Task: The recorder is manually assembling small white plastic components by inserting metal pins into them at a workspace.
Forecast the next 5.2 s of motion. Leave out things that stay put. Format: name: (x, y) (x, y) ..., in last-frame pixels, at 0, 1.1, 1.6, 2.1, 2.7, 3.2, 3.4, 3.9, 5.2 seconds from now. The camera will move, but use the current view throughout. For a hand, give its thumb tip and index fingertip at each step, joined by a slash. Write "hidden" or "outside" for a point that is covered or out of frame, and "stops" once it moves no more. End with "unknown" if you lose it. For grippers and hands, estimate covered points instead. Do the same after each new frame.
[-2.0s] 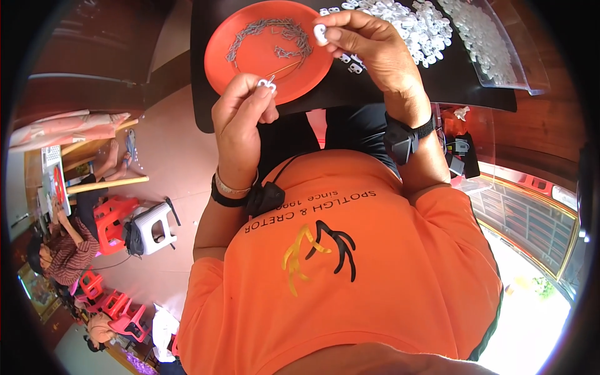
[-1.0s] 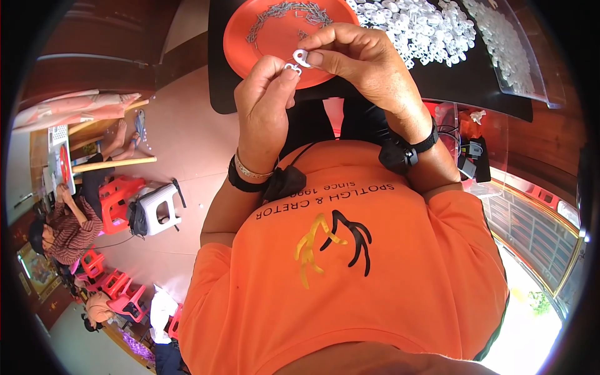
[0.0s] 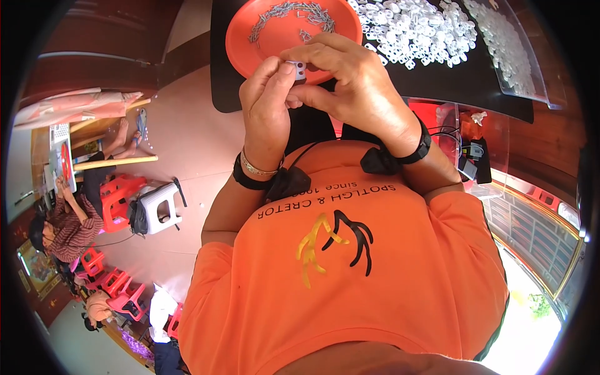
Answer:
left hand: (287, 61)/(302, 72) (266, 73)/(282, 72) (255, 83)/(272, 86) (256, 82)/(272, 85) (262, 83)/(279, 87) (263, 85)/(278, 89) (270, 86)/(283, 86) (262, 76)/(276, 73) (372, 97)/(374, 77)

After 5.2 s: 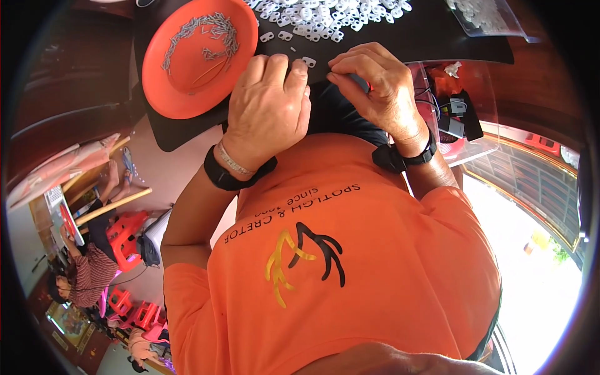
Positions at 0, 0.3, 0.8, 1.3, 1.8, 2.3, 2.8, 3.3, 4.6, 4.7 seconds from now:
white plastic insert: (308, 62) (307, 62) (304, 61) (300, 61) (303, 64) (301, 63) (298, 63) (293, 71) (290, 78) (291, 76)
small metal pin: hidden hidden hidden (313, 57) (308, 61) (307, 63) (305, 65) (302, 71) hidden hidden
left hand: (304, 88)/(301, 65) (304, 89)/(305, 71) (300, 82)/(301, 77) (291, 52)/(302, 62) (297, 51)/(309, 64) (297, 58)/(304, 73) (288, 60)/(300, 72) (294, 74)/(297, 91) (297, 81)/(297, 99) (295, 77)/(294, 96)
right hand: (336, 75)/(342, 69) (338, 77)/(343, 71) (336, 77)/(342, 72) (322, 67)/(324, 56) (313, 69)/(316, 59) (312, 71)/(316, 64) (312, 73)/(315, 65) (311, 79)/(310, 71) (300, 72)/(303, 78) (300, 70)/(302, 75)

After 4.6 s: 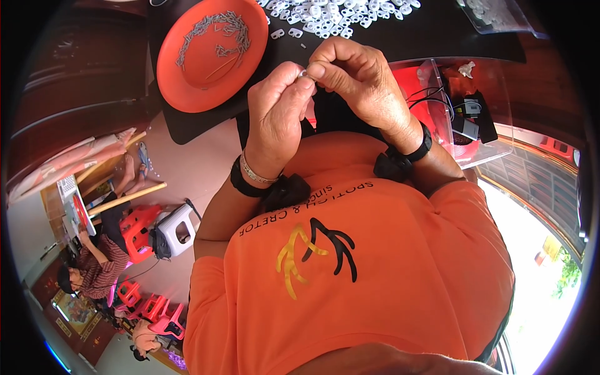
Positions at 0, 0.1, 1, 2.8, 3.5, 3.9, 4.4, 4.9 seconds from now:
white plastic insert: (302, 74) (302, 72) (250, 60) (280, 65) (284, 71) (287, 71) hidden hidden
white two-hole plastic shell: hidden hidden hidden (283, 58) (283, 63) (284, 65) (286, 70) (282, 75)
left hand: (308, 77)/(308, 95) (306, 73)/(306, 92) (242, 65)/(260, 62) (282, 66)/(293, 78) (271, 65)/(293, 77) (273, 66)/(298, 75) (265, 69)/(289, 84) (261, 73)/(288, 82)
right hand: (311, 68)/(314, 74) (311, 66)/(314, 71) (321, 10)/(321, 4) (295, 57)/(287, 50) (290, 78)/(286, 56) (288, 79)/(278, 56) (282, 79)/(279, 67) (278, 89)/(273, 72)

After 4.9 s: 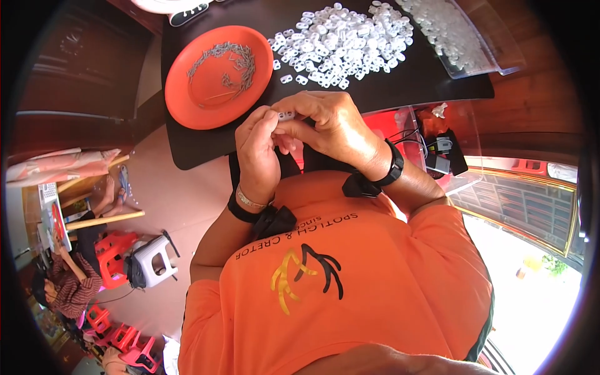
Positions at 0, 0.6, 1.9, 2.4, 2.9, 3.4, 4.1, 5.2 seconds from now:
white plastic insert: hidden hidden (278, 60) (233, 124) (211, 135) (205, 136) (209, 133) (220, 130)
small metal pin: hidden hidden hidden hidden hidden hidden (210, 117) (220, 126)
left hand: (269, 112)/(289, 122) (201, 119)/(214, 109) (216, 134)/(231, 127) (233, 129)/(244, 136) (208, 138)/(220, 143) (205, 140)/(215, 143) (207, 134)/(220, 139) (222, 133)/(232, 143)
right hand: (281, 128)/(279, 112) outside (283, 59)/(279, 53) (240, 125)/(237, 119) (233, 65)/(233, 60) (234, 72)/(237, 64) (210, 109)/(215, 116) (223, 125)/(232, 125)

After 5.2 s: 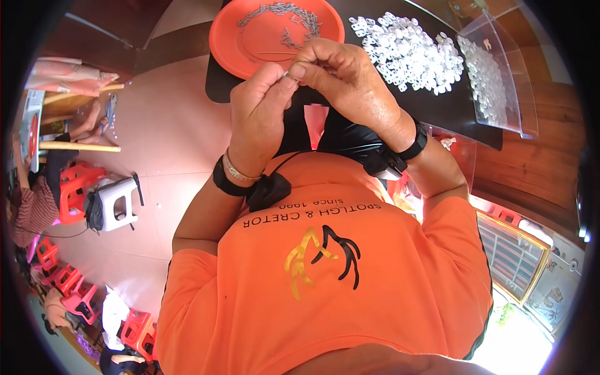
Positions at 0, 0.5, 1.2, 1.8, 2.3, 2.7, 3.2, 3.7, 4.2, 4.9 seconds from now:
white plastic insert: (286, 74) (276, 74) (290, 73) (302, 63) (306, 69) (308, 71) (310, 74) (313, 73) (333, 72) (360, 110)
small metal pin: (289, 70) (281, 67) (296, 67) (305, 56) (312, 62) (314, 66) hidden hidden hidden hidden
white two-hole plastic shell: hidden hidden (357, 23) (323, 77) (329, 60) (324, 64) (323, 65) (324, 65) (338, 64) (363, 102)
left hand: (289, 77)/(292, 92) (274, 74)/(282, 85) (286, 72)/(293, 85) (290, 61)/(304, 75) (302, 68)/(306, 84) (304, 70)/(307, 85) (307, 73)/(309, 88) (310, 73)/(313, 89) (327, 69)/(339, 80) (342, 92)/(354, 103)
right hand: (295, 70)/(301, 75) (361, 15)/(356, 12) (363, 21)/(357, 16) (332, 81)/(324, 67) (335, 52)/(324, 51) (334, 58)/(322, 53) (332, 62)/(321, 56) (331, 66)/(322, 62) (340, 88)/(339, 61) (353, 125)/(371, 97)

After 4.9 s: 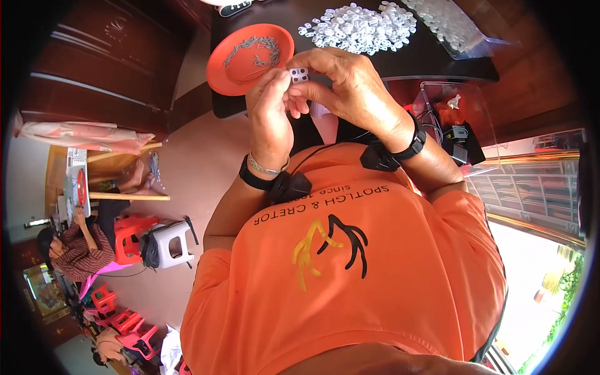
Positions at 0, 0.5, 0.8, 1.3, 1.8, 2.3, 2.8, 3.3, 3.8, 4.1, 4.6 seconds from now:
white two-hole plastic shell: (298, 73) (300, 82) (307, 84) (318, 79) (318, 68) (322, 58) (403, 45) (479, 10) hidden hidden hidden
left hand: (280, 73)/(298, 78) (283, 81)/(300, 85) (290, 80)/(305, 91) (302, 71)/(313, 85) (303, 62)/(310, 76) (308, 53)/(314, 67) (245, 63)/(263, 70) (185, 110)/(200, 115) (198, 105)/(212, 110) (210, 101)/(224, 106) (212, 101)/(227, 106)
right hand: (299, 91)/(296, 66) (300, 98)/(295, 75) (303, 97)/(300, 77) (314, 90)/(316, 75) (312, 84)/(323, 62) (316, 66)/(321, 51) (393, 56)/(397, 40) (473, 10)/(479, 6) (388, 9)/(385, 3) (325, 40)/(321, 36) (319, 51)/(316, 49)

